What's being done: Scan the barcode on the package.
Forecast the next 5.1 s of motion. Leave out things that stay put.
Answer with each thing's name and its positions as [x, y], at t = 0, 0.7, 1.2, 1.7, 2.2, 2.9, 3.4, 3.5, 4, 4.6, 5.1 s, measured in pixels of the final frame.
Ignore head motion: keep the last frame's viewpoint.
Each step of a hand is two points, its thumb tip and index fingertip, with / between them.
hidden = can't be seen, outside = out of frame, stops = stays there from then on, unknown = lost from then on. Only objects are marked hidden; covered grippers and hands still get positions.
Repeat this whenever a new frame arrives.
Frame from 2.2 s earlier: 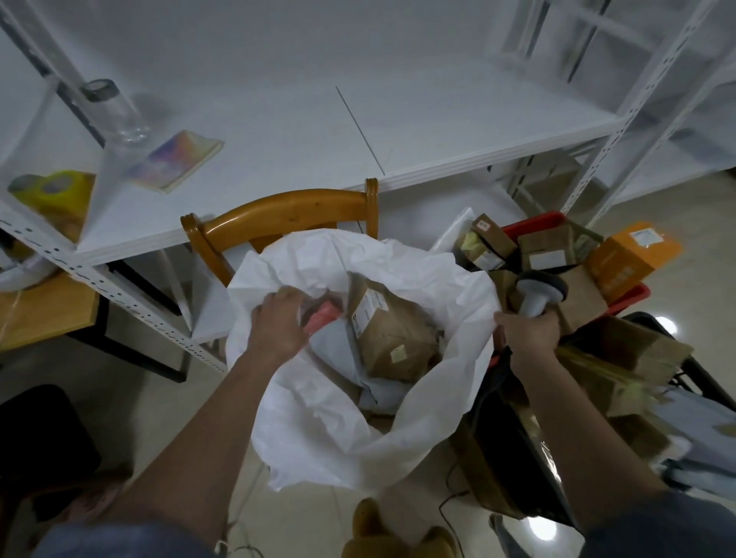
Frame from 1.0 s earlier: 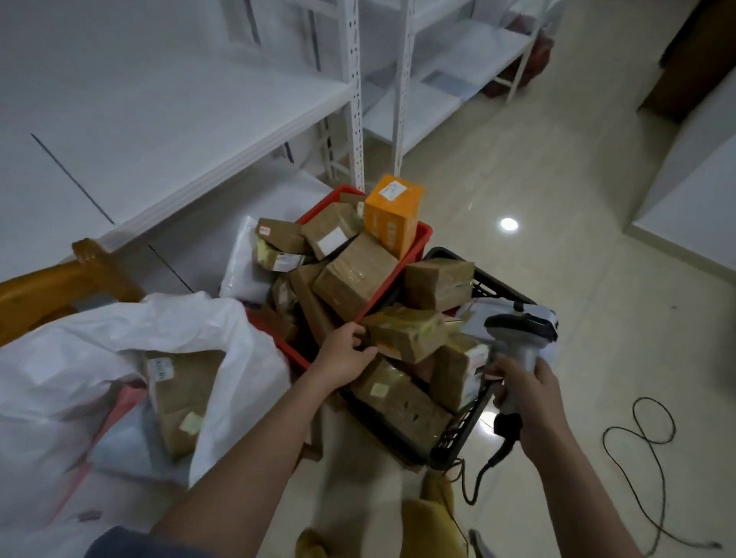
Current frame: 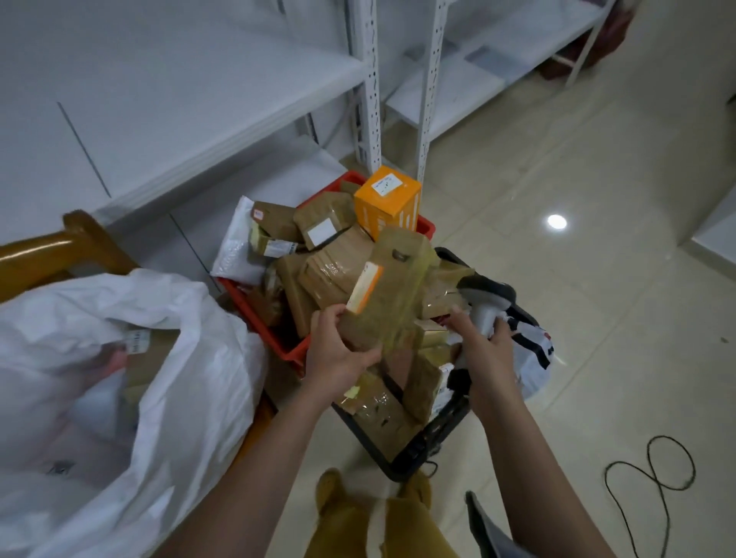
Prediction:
gray handheld barcode scanner: [485, 311] [442, 280] [335, 280] [369, 260] [367, 247] [320, 260] [144, 279] [120, 284] [334, 276] [515, 276] [510, 283]
oblong taped brown parcel: [389, 290] [350, 286] [332, 339] [298, 281] [304, 270] [301, 275] [112, 315] [82, 337] [87, 364] stops
brown box with red-stamped label: [431, 383] [431, 383] [431, 383] [431, 383] [431, 383] [431, 383] [431, 383] [431, 383] [431, 383] [431, 383] [433, 366]
left hand: [384, 343]/[350, 305] [298, 355]/[287, 312] [301, 355]/[302, 279] [246, 302]/[241, 298] [257, 289]/[246, 295] [246, 300]/[240, 311] [41, 345]/[87, 347] [26, 362]/[79, 361] [191, 319]/[193, 316] [440, 372]/[412, 343] [435, 369]/[405, 344]
right hand: [454, 304]/[479, 305] [380, 272]/[438, 280] [313, 353]/[327, 258] [364, 258]/[356, 268] [371, 231]/[343, 252] [318, 242]/[296, 263] [124, 255]/[131, 284] [101, 267]/[108, 291] [327, 266]/[320, 288] [510, 268]/[501, 292] [508, 273]/[498, 291]

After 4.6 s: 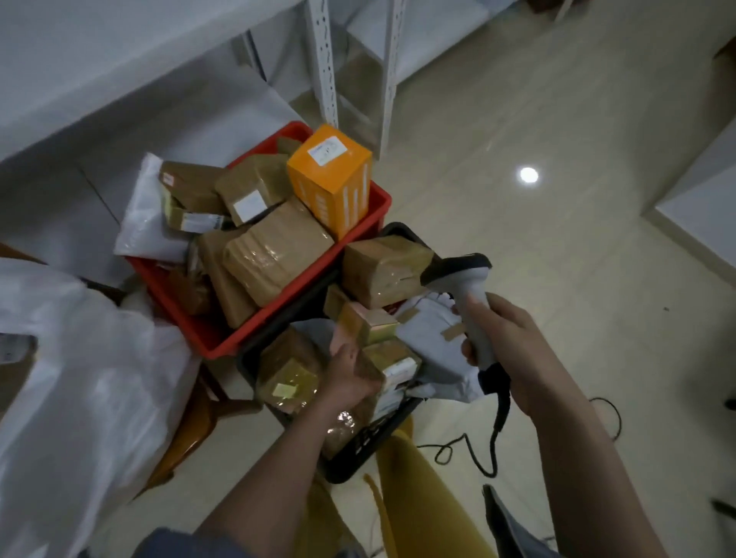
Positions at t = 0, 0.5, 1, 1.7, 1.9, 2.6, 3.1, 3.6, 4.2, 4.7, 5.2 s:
gray handheld barcode scanner: [469, 298] [465, 297] [408, 272] [346, 245] [366, 223] [344, 222] [340, 218] [90, 287] [290, 279] [361, 281] [380, 311]
brown box with red-stamped label: [389, 370] [379, 371] [323, 293] [337, 326] [324, 315] [262, 264] [260, 267] outside outside stops
left hand: [384, 385]/[357, 345] [380, 377]/[350, 345] [275, 299]/[287, 298] [295, 347]/[302, 266] [288, 328]/[282, 266] [239, 278]/[235, 283] [229, 284]/[225, 291] outside [115, 333]/[117, 329] [282, 369]/[257, 365] [307, 402]/[304, 372]
right hand: [464, 290]/[452, 313] [464, 287]/[451, 305] [377, 281]/[388, 286] [342, 327]/[332, 249] [334, 275]/[348, 238] [350, 192]/[315, 236] [340, 177]/[305, 229] outside/[82, 276] [262, 271]/[273, 288] [343, 282]/[343, 290] [370, 311]/[366, 319]

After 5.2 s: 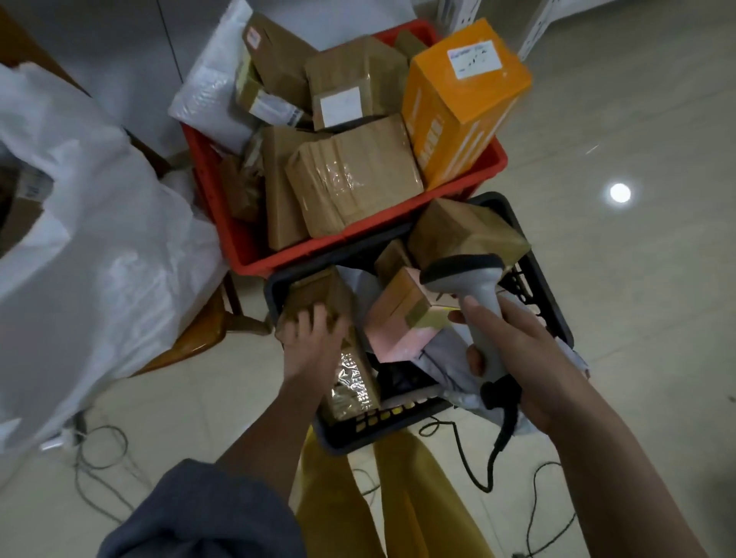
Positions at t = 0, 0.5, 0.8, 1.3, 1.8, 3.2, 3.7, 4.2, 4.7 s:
gray handheld barcode scanner: [476, 304] [464, 287] [492, 305] [538, 264] [678, 104] hidden outside [388, 108] [693, 183]
brown box with yellow sticker: [315, 305] [314, 303] [328, 298] [363, 257] [333, 192] [108, 65] outside outside outside
left hand: [325, 359]/[333, 325] [332, 357]/[338, 313] [356, 326]/[322, 300] [323, 288]/[333, 271] [323, 268]/[301, 226] [17, 158]/[47, 134] outside [109, 121]/[46, 94] [428, 291]/[403, 256]
right hand: [463, 298]/[451, 306] [450, 280]/[441, 295] [476, 303]/[461, 311] [523, 242]/[488, 258] [682, 47]/[562, 134] unknown

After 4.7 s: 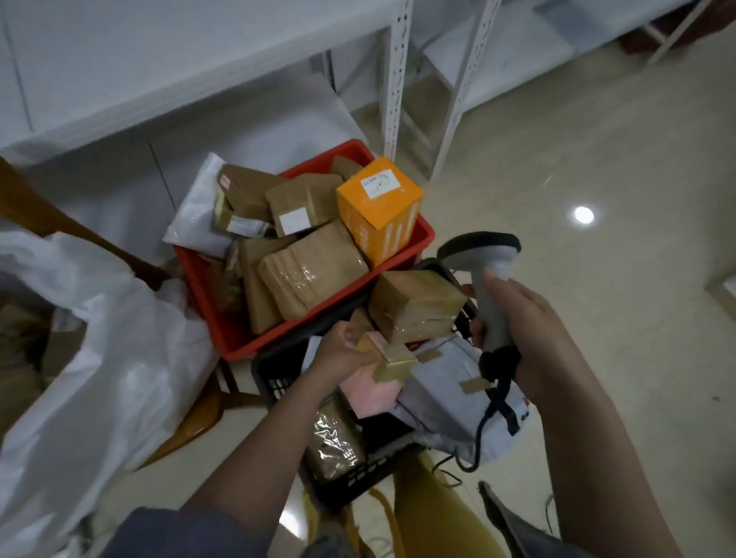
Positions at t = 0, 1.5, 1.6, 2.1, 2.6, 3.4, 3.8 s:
gray handheld barcode scanner: [486, 280] [387, 367] [390, 360] [410, 334] [380, 326] [407, 316] [412, 336]
pink and yellow box: [376, 374] [320, 333] [323, 328] [311, 297] [344, 343] [312, 320] [334, 324]
left hand: [377, 356]/[357, 330] [257, 355]/[249, 359] [264, 367]/[262, 355] [280, 375]/[256, 338] [290, 423]/[284, 314] [290, 404]/[247, 308] [302, 427]/[274, 319]
right hand: [480, 265]/[461, 280] [334, 399]/[358, 375] [333, 398]/[362, 375] [354, 348]/[372, 341] [358, 424]/[364, 335] [365, 338]/[387, 322] [361, 354]/[385, 328]

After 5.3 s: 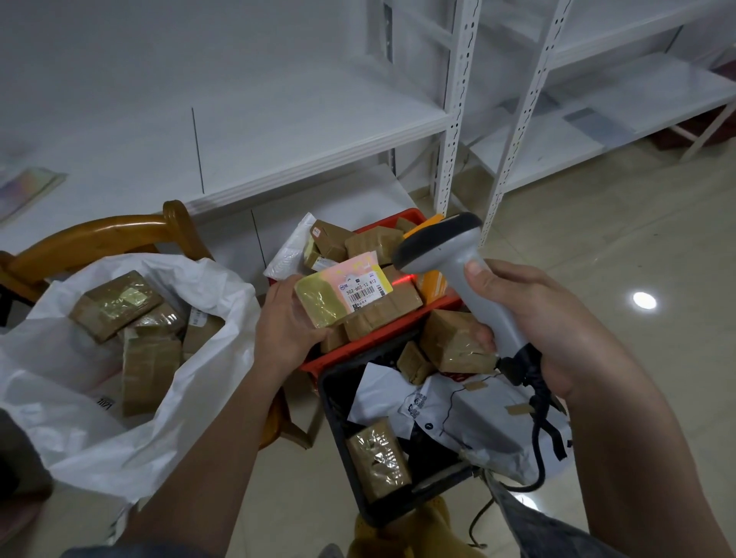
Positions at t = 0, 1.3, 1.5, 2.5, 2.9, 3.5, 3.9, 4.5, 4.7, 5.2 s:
gray handheld barcode scanner: [462, 270] [288, 271] [326, 257] [559, 267] [551, 270] [402, 365] [414, 369] [454, 320] [456, 306] [467, 294]
pink and yellow box: [344, 290] [192, 305] [188, 300] [184, 309] stops
orange carton: [429, 259] [429, 259] [429, 259] [438, 251] [431, 245] [351, 306] [347, 310] [348, 301] stops
left hand: [337, 328]/[311, 284] [151, 308]/[143, 323] [182, 279]/[165, 273] [442, 268]/[410, 226] [437, 278]/[407, 218] [317, 366]/[313, 332] [294, 343]/[280, 303] [341, 339]/[325, 323] [346, 336]/[331, 324] [342, 332]/[331, 323]
right hand: [460, 258]/[442, 281] [268, 268]/[275, 279] [311, 257]/[311, 265] [543, 266]/[540, 272] [528, 271]/[531, 273] [377, 335]/[374, 341] [358, 373]/[399, 350] [451, 307]/[428, 321] [451, 295]/[425, 307] [464, 281]/[430, 297]

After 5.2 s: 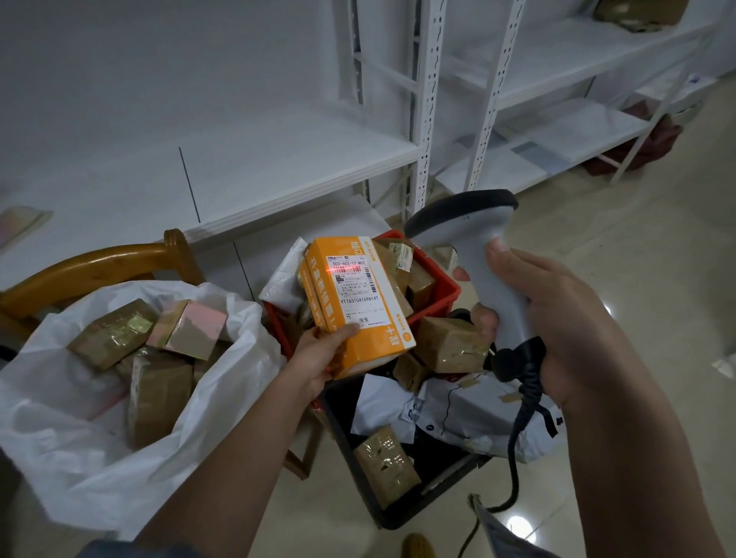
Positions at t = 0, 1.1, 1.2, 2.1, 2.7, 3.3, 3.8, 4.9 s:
gray handheld barcode scanner: [483, 253] [256, 302] [236, 302] [375, 293] [466, 291] [455, 295] [426, 314] [498, 289]
orange carton: [357, 304] [49, 347] [75, 351] [94, 374] stops
large taped cardboard box: [365, 320] [365, 320] [365, 320] [365, 320] [372, 314] [382, 291] [386, 286] [388, 324]
left hand: [358, 326]/[344, 323] [79, 355]/[34, 373] [82, 370]/[56, 373] [281, 309]/[288, 291] [368, 308]/[364, 319] [390, 320]/[347, 270] [361, 326]/[381, 300] [370, 288]/[357, 266]
right hand: [482, 241]/[453, 263] [233, 307]/[244, 308] [212, 308]/[225, 310] [360, 287]/[361, 300] [457, 288]/[453, 296] [440, 288]/[440, 296] [410, 286]/[391, 299] [465, 298]/[477, 294]

